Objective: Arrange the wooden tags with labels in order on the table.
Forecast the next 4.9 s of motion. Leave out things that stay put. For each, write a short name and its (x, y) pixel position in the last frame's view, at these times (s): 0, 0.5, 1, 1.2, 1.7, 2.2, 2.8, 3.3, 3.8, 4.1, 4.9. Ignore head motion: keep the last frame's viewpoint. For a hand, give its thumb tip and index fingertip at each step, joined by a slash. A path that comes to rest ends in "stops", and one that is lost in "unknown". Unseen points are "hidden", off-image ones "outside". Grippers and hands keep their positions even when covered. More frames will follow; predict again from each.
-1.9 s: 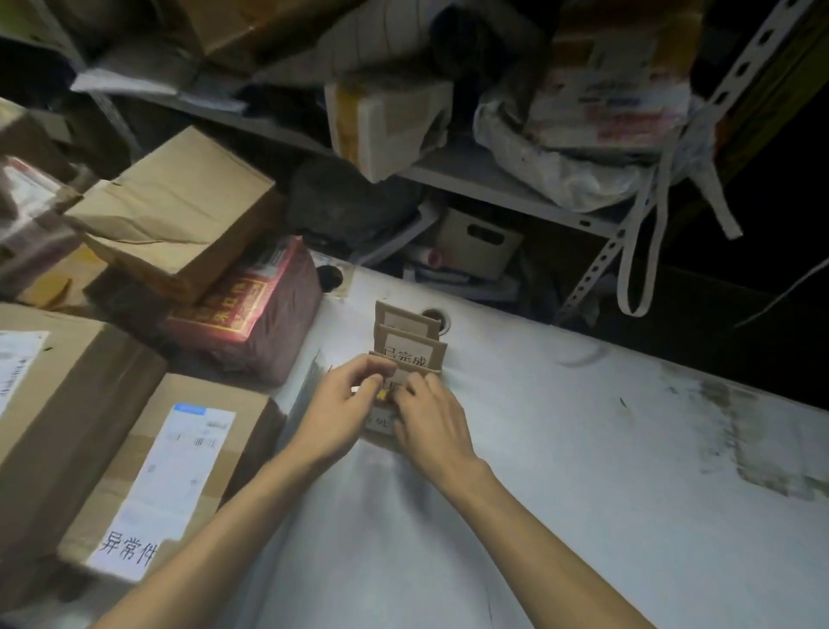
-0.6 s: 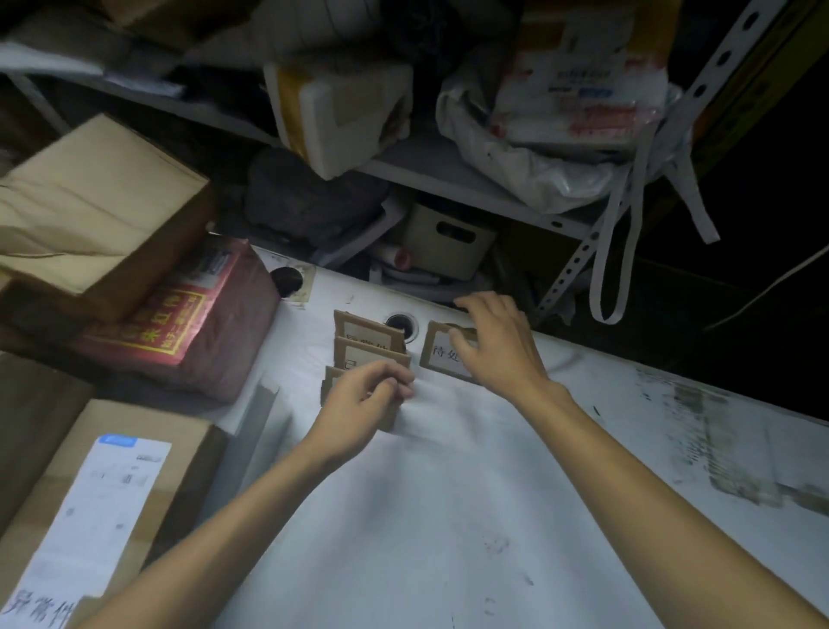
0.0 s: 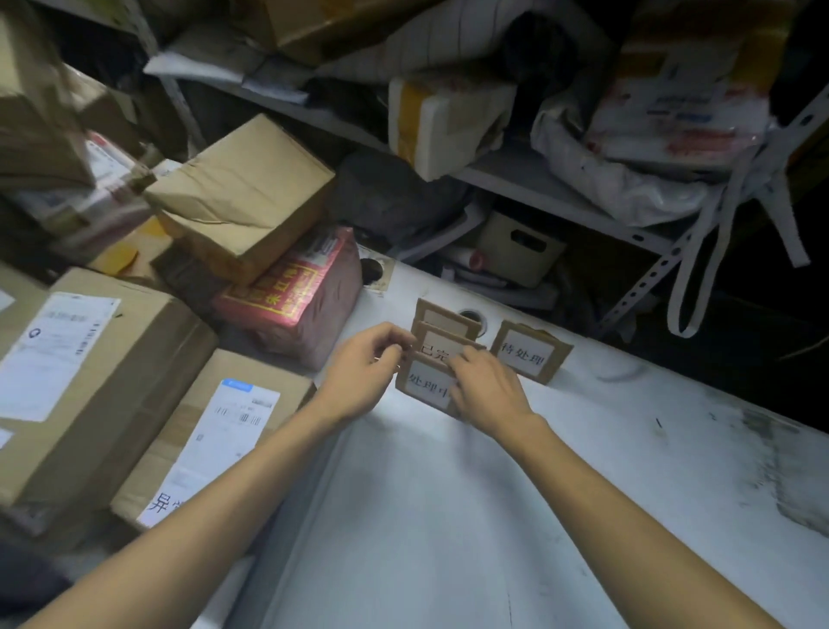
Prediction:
wooden tag labeled 处理中: (430, 383) (534, 375) (688, 395) (671, 398) (650, 401) stops
wooden tag labeled 已完成: (442, 348) (442, 348) (442, 348) (442, 348) (442, 348) (442, 348) (443, 356) (484, 357) (751, 426) (780, 453) (755, 449)
left hand: (391, 348)/(416, 344) (487, 355)/(500, 332) (635, 376)/(634, 354) (629, 378)/(630, 362) (608, 387)/(611, 371) (609, 383)/(614, 350) (412, 328)/(429, 316) (460, 342)/(473, 324) (753, 405)/(757, 392) (792, 433)/(796, 421) (764, 453)/(756, 398)
right hand: (453, 377)/(449, 360) (552, 361)/(544, 349) (698, 378)/(688, 358) (681, 386)/(672, 371) (666, 396)/(655, 380) (655, 351)/(650, 330) (465, 350)/(463, 340) (509, 342)/(505, 342) (803, 422)/(787, 400) outside/(821, 432) (796, 453)/(784, 414)

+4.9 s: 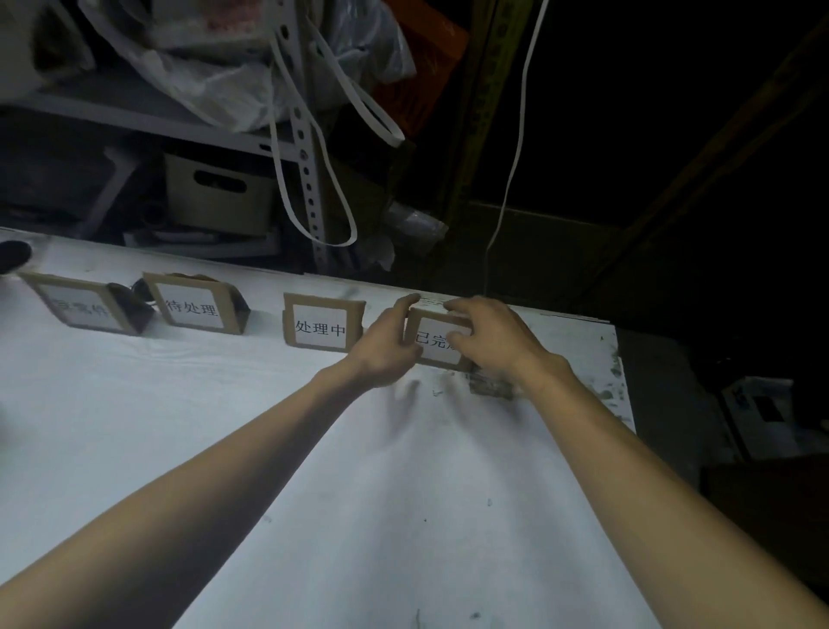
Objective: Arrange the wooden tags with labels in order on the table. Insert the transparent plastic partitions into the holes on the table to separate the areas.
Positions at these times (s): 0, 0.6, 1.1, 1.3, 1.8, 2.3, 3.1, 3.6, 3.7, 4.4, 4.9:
wooden tag labeled 异常件: (82, 305) (82, 305) (68, 305) (26, 284) (244, 249) (590, 336) (554, 368) stops
left hand: (420, 342)/(416, 292) outside outside outside (192, 248)/(201, 218) (558, 332)/(554, 306) (537, 366)/(521, 338) (484, 323)/(494, 301) (429, 301)/(448, 281) outside outside
right hand: (447, 333)/(445, 299) (41, 214)/(63, 206) (75, 306)/(81, 291) (22, 282)/(24, 272) (234, 245)/(235, 230) (593, 330)/(574, 301) (564, 364)/(550, 324) (498, 284)/(486, 276) (449, 258)/(434, 267) outside outside

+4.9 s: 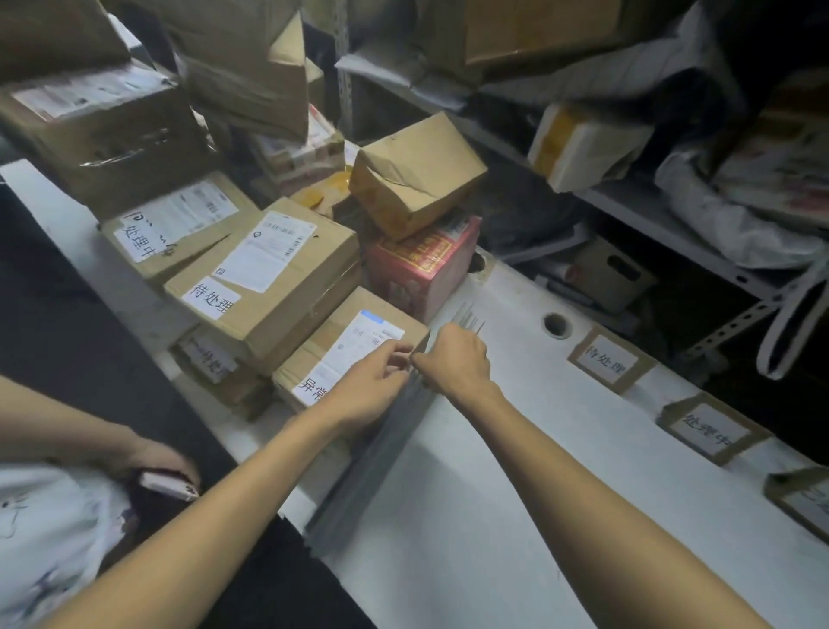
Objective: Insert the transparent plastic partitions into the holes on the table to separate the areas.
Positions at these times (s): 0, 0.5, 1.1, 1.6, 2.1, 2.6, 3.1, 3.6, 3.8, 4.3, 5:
clear plastic partition with black strip: (389, 434) (409, 382) (688, 427) (649, 451) (635, 451) (638, 438) stops
clear plastic partition with black strip: hidden hidden hidden hidden hidden hidden hidden (377, 451) (370, 449) (572, 404) (573, 576)
left hand: (401, 374)/(414, 350) (426, 313)/(445, 322) (692, 407)/(703, 393) (650, 452)/(654, 437) (631, 447)/(644, 439) (644, 411)/(653, 402) (436, 348)/(458, 350) (358, 408)/(383, 404) (359, 391)/(381, 386) (537, 400)/(561, 371) (558, 572)/(581, 539)
right hand: (417, 355)/(433, 358) (466, 302)/(467, 321) (817, 343)/(791, 368) (721, 388)/(715, 400) (693, 378)/(691, 385) (727, 345)/(722, 370) (508, 329)/(512, 359) (412, 390)/(418, 392) (407, 369)/(411, 385) (630, 352)/(643, 349) (628, 558)/(647, 528)

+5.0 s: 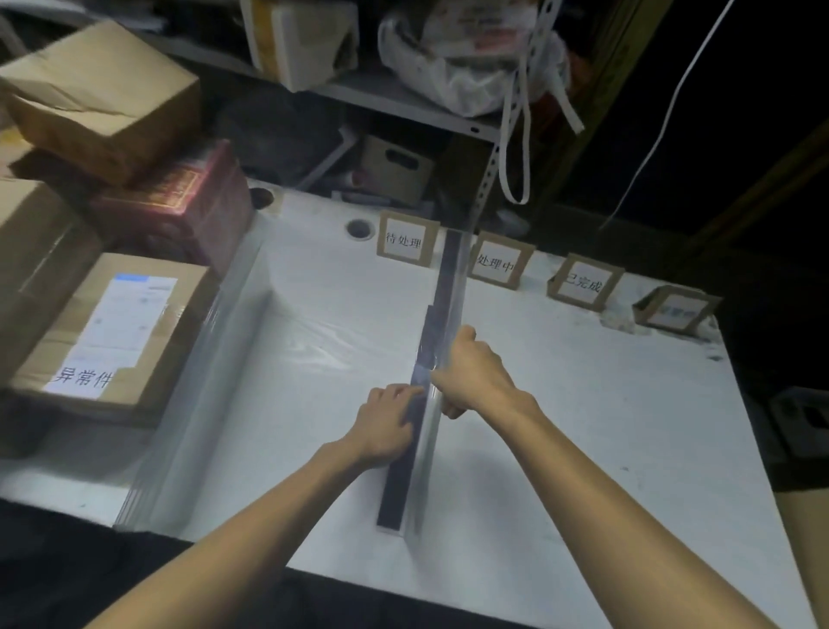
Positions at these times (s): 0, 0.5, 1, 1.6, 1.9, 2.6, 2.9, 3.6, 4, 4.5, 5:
clear plastic partition with black strip: hidden hidden hidden (147, 411) (172, 281) (511, 318) (583, 331) (548, 315) (541, 329) stops
left hand: (405, 421)/(421, 389) (394, 386)/(404, 360) (95, 336)/(124, 329) (56, 348)/(90, 342) (121, 303)/(133, 256) (463, 350)/(471, 315) (540, 362)/(545, 331) (545, 328)/(535, 311) (531, 354)/(533, 339) (558, 325)/(552, 322) (384, 311)/(399, 305)
right hand: (442, 377)/(452, 348) (453, 309)/(473, 307) (141, 268)/(167, 294) (169, 310)/(163, 317) (162, 153)/(180, 146) (581, 225)/(591, 190) (653, 246)/(663, 214) (585, 258)/(590, 234) (567, 271)/(571, 251) (602, 254)/(600, 240) (430, 250)/(415, 248)

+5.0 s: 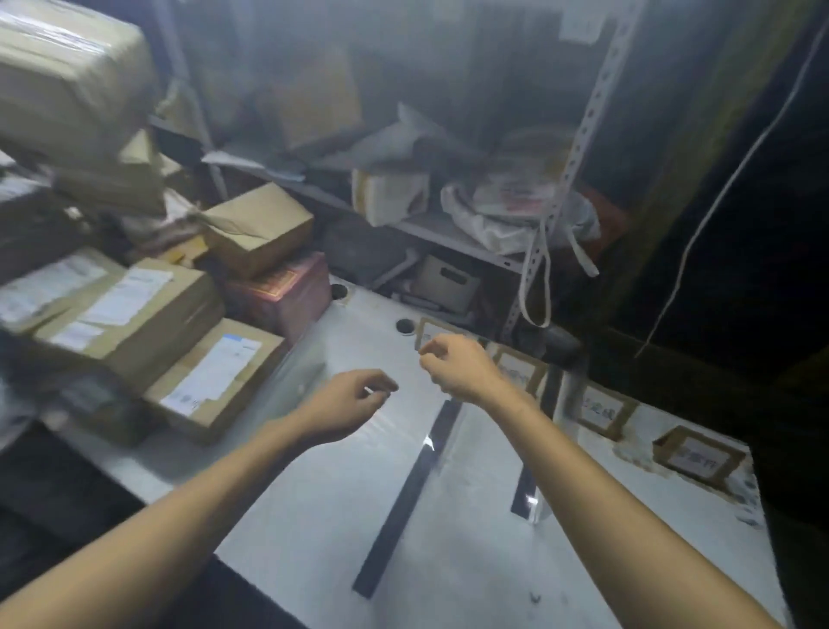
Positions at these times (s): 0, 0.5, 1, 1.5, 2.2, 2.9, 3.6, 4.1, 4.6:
clear plastic partition with black strip: hidden (244, 442) (250, 440) (294, 370) (517, 526) (520, 573) (518, 547) stops
left hand: (383, 393)/(398, 391) (183, 407)/(197, 404) (193, 425)/(213, 422) (253, 382)/(278, 358) (501, 562)/(520, 517) (501, 585)/(517, 549) (397, 459)/(423, 454) (181, 420)/(209, 412) (204, 416)/(229, 402)
right hand: (423, 355)/(418, 352) (233, 380)/(259, 378) (252, 397)/(275, 372) (286, 312)/(295, 310) (558, 497)/(563, 477) (552, 549)/(561, 538) (416, 422)/(423, 440) (226, 384)/(255, 382) (243, 385)/(267, 367)

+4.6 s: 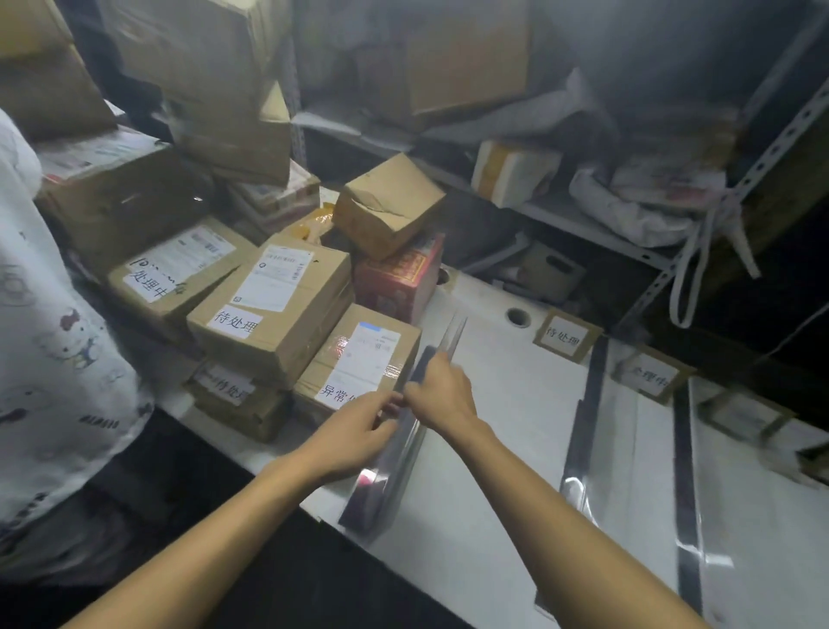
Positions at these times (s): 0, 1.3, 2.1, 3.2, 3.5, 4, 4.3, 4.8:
clear plastic partition with black strip: (392, 441) outside outside outside outside (828, 507) stops
left hand: (392, 421)/(411, 405) outside outside/(827, 470) (802, 525)/(790, 499) (809, 521)/(794, 482) outside (684, 434)/(690, 424) (418, 465)/(425, 442)
right hand: (417, 385)/(432, 365) outside outside outside outside outside (735, 393)/(700, 386) (447, 418)/(462, 431)

